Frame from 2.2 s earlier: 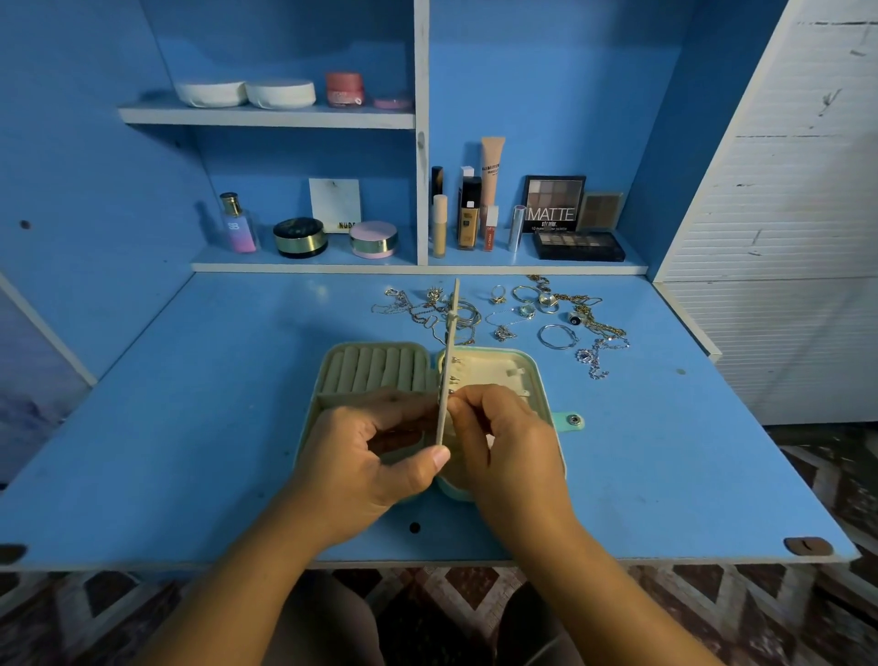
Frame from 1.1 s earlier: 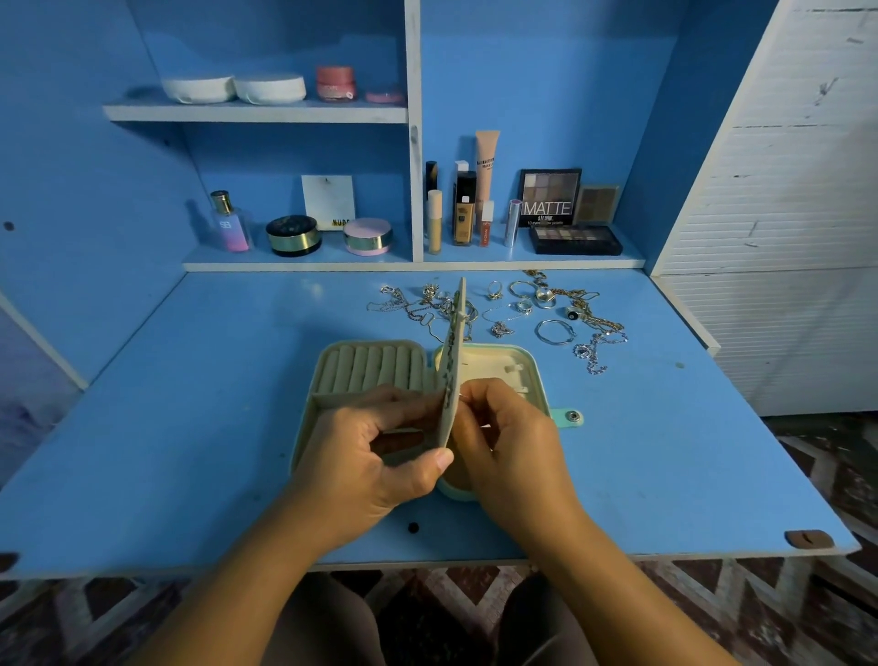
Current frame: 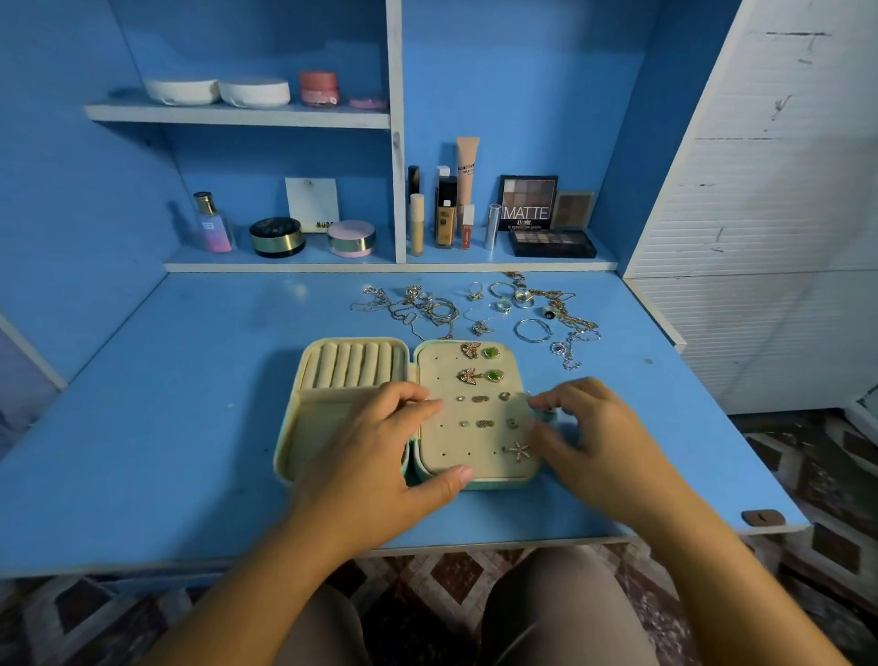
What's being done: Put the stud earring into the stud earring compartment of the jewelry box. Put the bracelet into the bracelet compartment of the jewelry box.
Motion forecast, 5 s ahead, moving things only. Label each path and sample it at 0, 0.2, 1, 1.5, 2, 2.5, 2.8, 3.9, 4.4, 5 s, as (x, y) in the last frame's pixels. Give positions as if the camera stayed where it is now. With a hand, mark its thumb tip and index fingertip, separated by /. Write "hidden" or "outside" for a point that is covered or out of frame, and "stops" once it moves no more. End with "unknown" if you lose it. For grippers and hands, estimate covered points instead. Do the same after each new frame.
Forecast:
star-shaped stud earring: (519, 450) (519, 450) (519, 450) (519, 450) (512, 426) hidden hidden (516, 450) stops
left hand: (473, 472)/(449, 393) (474, 474)/(448, 392) (458, 366)/(450, 334) (426, 379)/(402, 325) (368, 389)/(353, 343) (316, 357)/(361, 360) (324, 344)/(370, 348) (437, 438)/(440, 381) (379, 376)/(365, 332) (358, 385)/(361, 341)
right hand: (527, 422)/(528, 398) (545, 398)/(546, 370) (537, 401)/(535, 379) (526, 396)/(536, 408) (524, 350)/(531, 373) (359, 465)/(358, 407) (372, 466)/(406, 387) (535, 364)/(531, 337) (521, 381)/(510, 353) (532, 300)/(526, 293)

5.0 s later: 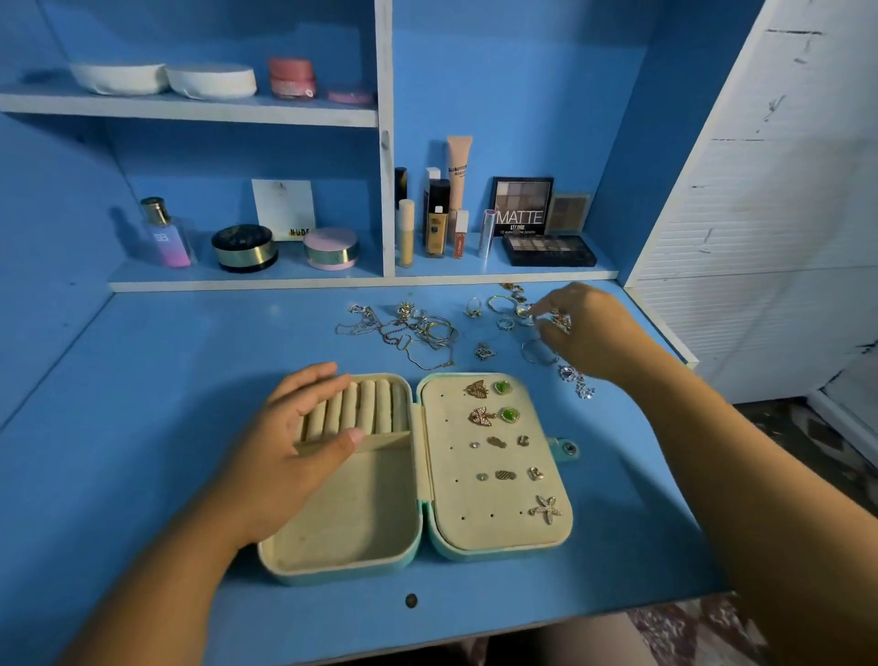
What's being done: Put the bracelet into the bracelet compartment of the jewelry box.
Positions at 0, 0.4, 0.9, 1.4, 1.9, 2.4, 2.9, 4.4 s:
gold bangle bracelet: (502, 305) (502, 308) (482, 298) (419, 399) (379, 357) (355, 364) (357, 364) (335, 486)
gold bangle bracelet: (436, 331) (436, 331) (436, 331) (436, 331) (436, 331) (436, 333) (440, 320) (368, 469)
left hand: (354, 431)/(355, 379) (355, 428)/(353, 373) (354, 429)/(353, 371) (401, 365)/(402, 401) (364, 361)/(361, 381) (340, 362)/(334, 377) (341, 360)/(334, 376) (250, 431)/(245, 392)
right hand: (540, 320)/(532, 312) (489, 302)/(499, 306) (490, 286)/(493, 288) (444, 394)/(446, 396) (454, 330)/(450, 324) (442, 327)/(468, 332) (464, 304)/(468, 304) (373, 424)/(378, 426)

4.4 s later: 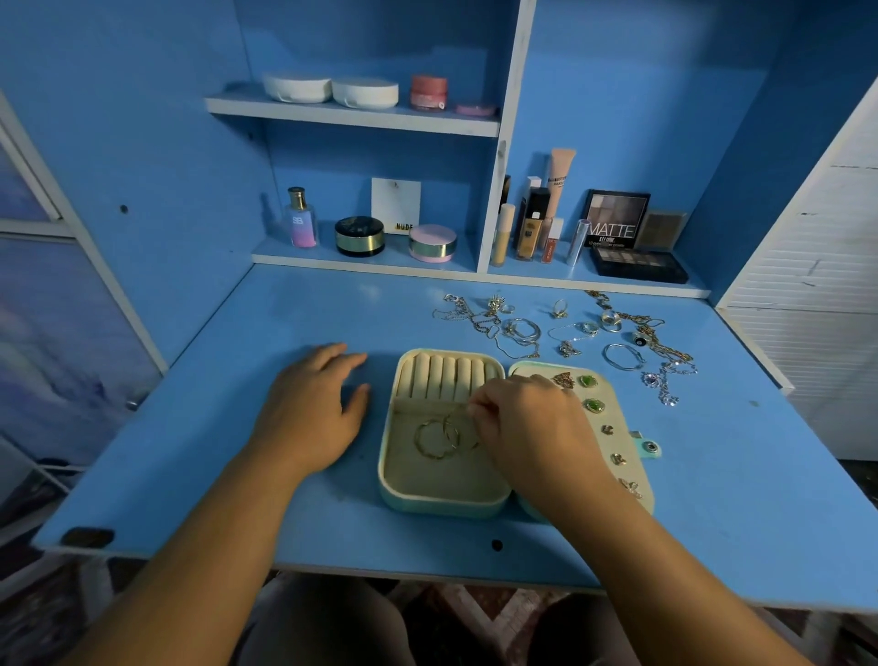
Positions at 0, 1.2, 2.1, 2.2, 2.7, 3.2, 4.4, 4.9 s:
thin silver bangle bracelet: (623, 356) (622, 353) (604, 353) (602, 353) (597, 352) (602, 352) (490, 433) (467, 461)
silver bangle bracelet: (521, 330) (521, 330) (521, 330) (521, 330) (526, 324) (503, 327) (436, 461) (436, 461)
left hand: (362, 386)/(358, 355) (362, 386)/(361, 355) (509, 319)/(507, 303) (531, 328)/(523, 303) (539, 339)/(531, 316) (498, 318)/(505, 318) (370, 393)/(369, 359) (371, 392)/(370, 356)
right hand: (475, 390)/(474, 396) (604, 359)/(608, 337) (613, 340)/(616, 343) (611, 339)/(614, 344) (608, 339)/(610, 344) (613, 337)/(614, 342) (497, 409)/(496, 415) (459, 431)/(471, 425)

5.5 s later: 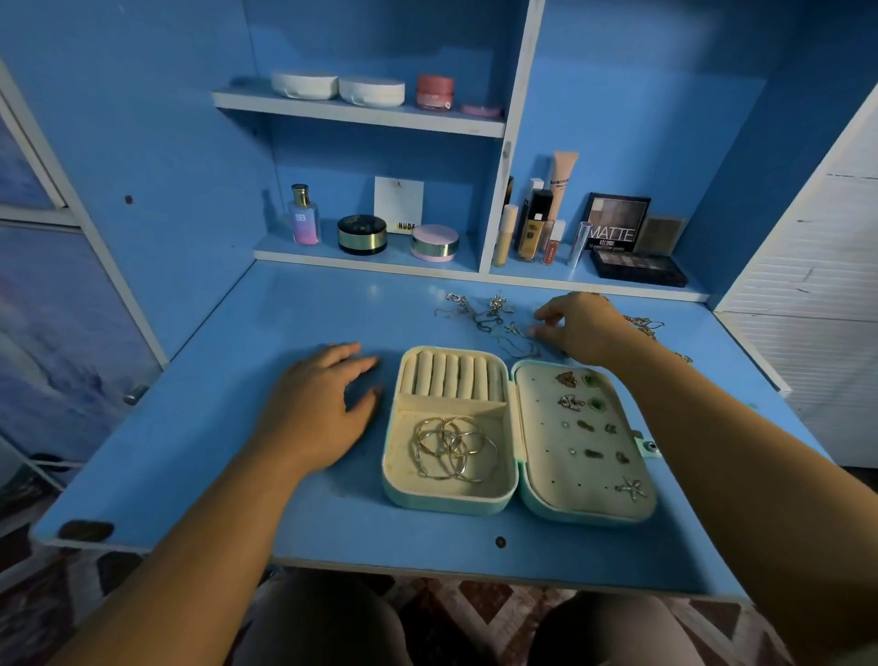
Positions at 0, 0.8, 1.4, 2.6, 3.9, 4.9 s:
silver bangle bracelet: (527, 334) (495, 343) (497, 402) (458, 372) (457, 370) (434, 445)
slim silver bangle bracelet: hidden hidden hidden (603, 316) (585, 316) (492, 434)
left hand: (374, 387)/(374, 353) (375, 380)/(377, 358) (487, 402)/(483, 406) (446, 378)/(447, 388) (447, 376)/(445, 385) (433, 421)/(424, 421)
right hand: (527, 326)/(537, 314) (492, 334)/(485, 335) (498, 400)/(509, 395) (597, 307)/(600, 301) (593, 306)/(583, 299) (501, 420)/(499, 416)

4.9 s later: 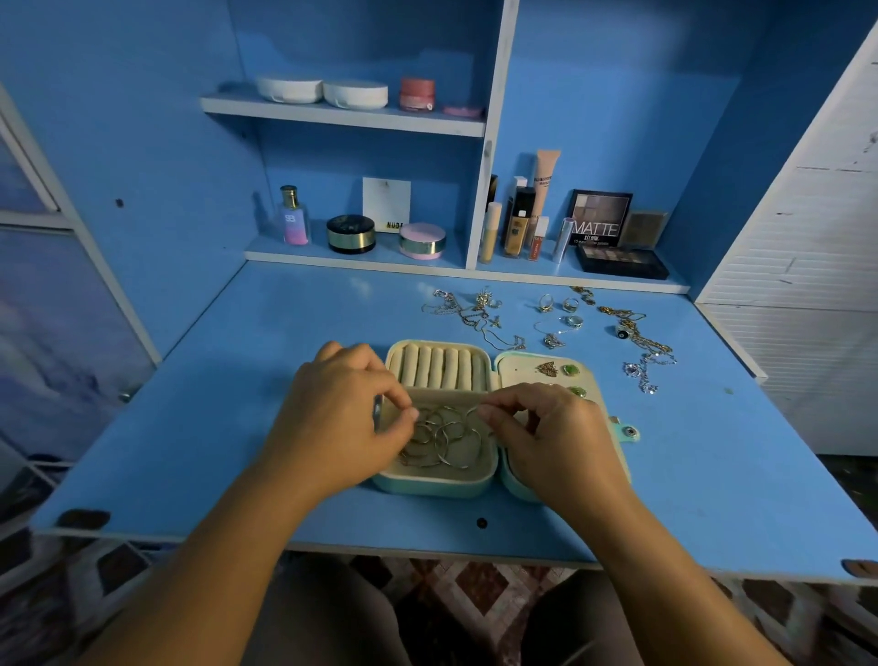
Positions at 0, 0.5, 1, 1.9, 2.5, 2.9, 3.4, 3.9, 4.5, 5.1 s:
mint green jewelry box: (498, 420) (498, 420) (498, 420) (495, 423) (498, 420) (498, 420) (498, 421) (498, 421) (504, 422) (501, 441)
silver bangle bracelet: (418, 434) (425, 451) stops
slim silver bangle bracelet: (475, 423) (439, 431) (448, 449) stops
left hand: (416, 410)/(408, 410) (358, 396)/(356, 362) (356, 397)/(356, 362) (354, 397)/(357, 361) (359, 400)/(358, 366) stops
right hand: (481, 408)/(479, 404) (436, 414)/(438, 411) (571, 401)/(576, 387) (618, 403)/(614, 422) (507, 417)/(532, 356) (461, 451)/(481, 422) (456, 475)/(453, 454) (599, 456)/(618, 479) (639, 406)/(626, 410) (629, 452)/(634, 467)

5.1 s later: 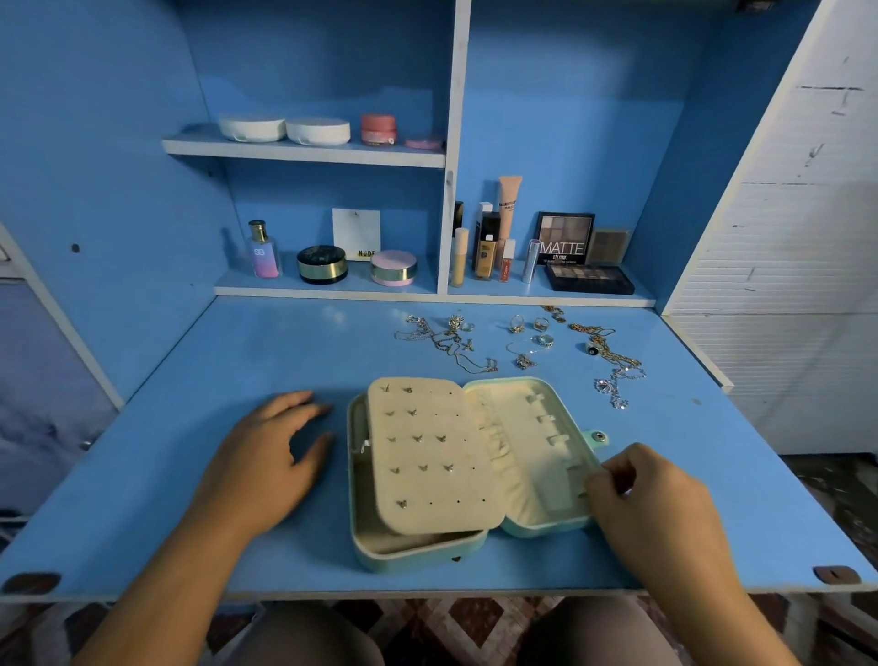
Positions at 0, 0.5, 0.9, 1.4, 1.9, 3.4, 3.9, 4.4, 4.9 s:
mint green jewelry box: (476, 467) (478, 466) (475, 467) (477, 466) (476, 469) (463, 455) stops
star-shaped stud earring: hidden hidden (557, 430) (592, 480) stops
small gold jewelry piece: (454, 321) (454, 321) (454, 321) (454, 321) (454, 321) (454, 321) (454, 321) (465, 325) (476, 328)
left hand: (328, 433)/(328, 401) (330, 432)/(328, 399) (326, 433)/(327, 401) (324, 435)/(326, 401) (322, 436)/(326, 403) (320, 440)/(324, 401) (423, 337)/(431, 322) (474, 342)/(474, 337) (481, 323)/(473, 325)
right hand: (601, 471)/(607, 486) (422, 541)/(450, 467) (538, 450)/(559, 383) (568, 473)/(593, 440) (560, 490)/(583, 457) (579, 407)/(570, 389) (571, 417)/(566, 392) stops

